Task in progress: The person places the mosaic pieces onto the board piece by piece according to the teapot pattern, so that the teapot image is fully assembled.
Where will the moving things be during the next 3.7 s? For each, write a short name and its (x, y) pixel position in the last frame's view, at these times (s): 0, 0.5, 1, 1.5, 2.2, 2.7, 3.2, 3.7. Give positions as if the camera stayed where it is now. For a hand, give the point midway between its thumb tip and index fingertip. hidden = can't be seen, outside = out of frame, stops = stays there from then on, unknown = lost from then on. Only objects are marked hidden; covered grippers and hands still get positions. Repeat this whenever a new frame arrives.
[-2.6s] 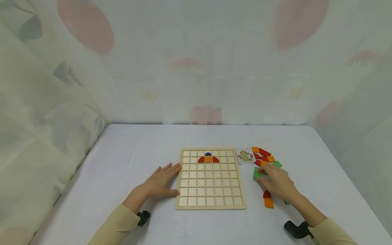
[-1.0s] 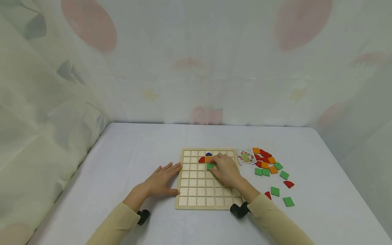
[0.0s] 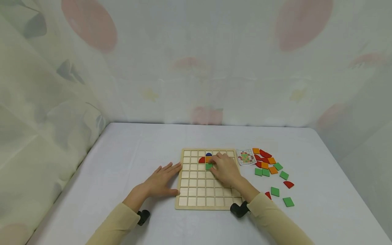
right hand: (206, 167) (215, 167) (240, 168) (254, 172) stops

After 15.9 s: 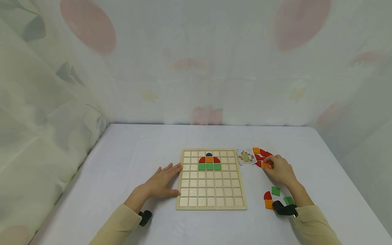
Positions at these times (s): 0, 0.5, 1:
orange square mosaic piece: (265, 165) (264, 163) (246, 162)
right hand: (261, 166) (259, 164) (240, 163)

